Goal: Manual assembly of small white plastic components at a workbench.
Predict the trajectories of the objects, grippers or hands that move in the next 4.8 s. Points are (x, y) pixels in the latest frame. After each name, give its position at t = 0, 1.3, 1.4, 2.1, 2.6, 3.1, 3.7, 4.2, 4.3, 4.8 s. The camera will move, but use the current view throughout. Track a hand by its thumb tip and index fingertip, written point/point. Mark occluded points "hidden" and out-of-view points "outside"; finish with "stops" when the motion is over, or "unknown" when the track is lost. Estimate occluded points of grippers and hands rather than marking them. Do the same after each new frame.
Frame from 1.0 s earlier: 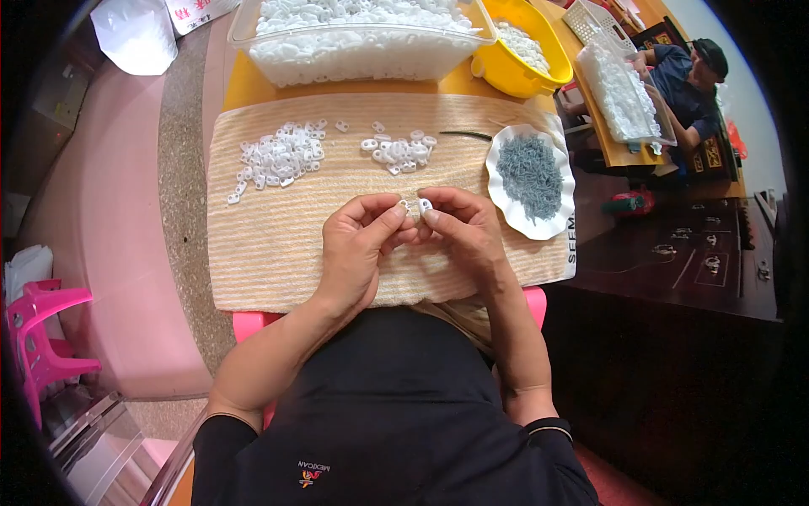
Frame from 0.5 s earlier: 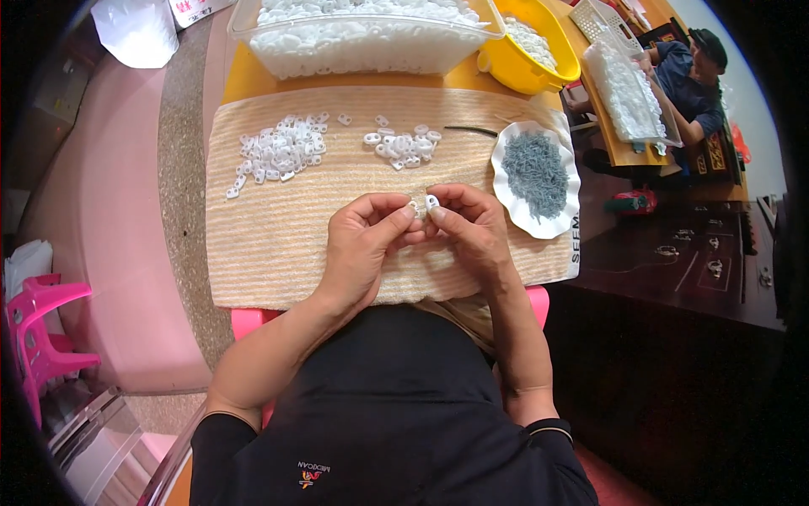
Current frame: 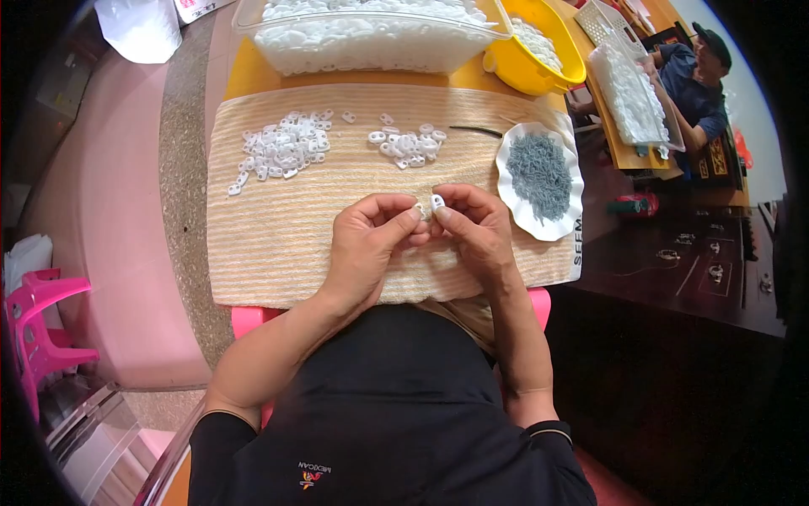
white plastic piece with holes: (437, 202) (434, 207) (431, 208) (430, 209) (431, 211) (436, 216) (444, 226) (443, 236) stops
small white plastic clip half: (418, 210) (420, 211) (420, 212) (422, 211) (423, 213) (430, 217) (435, 227) (437, 237) (437, 237) (443, 233)
left hand: (413, 211)/(416, 203) (416, 215)/(415, 206) (417, 215)/(416, 206) (418, 216)/(417, 207) (418, 216)/(417, 208) (425, 219)/(426, 212) (430, 226)/(432, 218) (432, 237)/(424, 237) (432, 238)/(425, 238) (436, 235)/(433, 235)
right hand: (442, 210)/(434, 192) (436, 216)/(432, 195) (436, 218)/(429, 196) (434, 220)/(427, 198) (435, 220)/(427, 198) (443, 224)/(433, 205) (448, 239)/(439, 213) (447, 249)/(436, 225) (447, 250)/(436, 225) (447, 246)/(438, 235)

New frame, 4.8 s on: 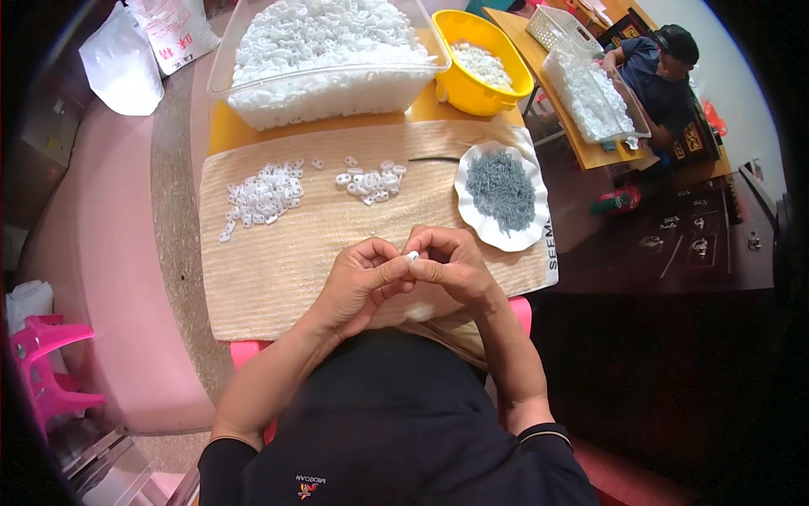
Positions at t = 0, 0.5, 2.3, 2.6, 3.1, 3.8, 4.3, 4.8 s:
white plastic piece with holes: (413, 256) (507, 85) hidden hidden hidden hidden hidden hidden
small white plastic clip half: (410, 257) (505, 86) hidden hidden hidden hidden hidden hidden
tiny metal spring: hidden hidden hidden (397, 237) (399, 246) (399, 249) (400, 251) (403, 254)
left hand: (403, 259)/(401, 259) (401, 255)/(401, 257) (390, 239)/(391, 237) (387, 237)/(391, 234) (386, 241)/(390, 239) (390, 245)/(392, 244) (392, 248)/(394, 247) (396, 252)/(398, 251)
right hand: (413, 267)/(405, 259) (504, 92)/(501, 90) (393, 207)/(399, 201) (398, 246)/(403, 239) (501, 259)/(505, 248) (507, 257)/(513, 237) (500, 257)/(509, 229) (499, 253)/(506, 235)

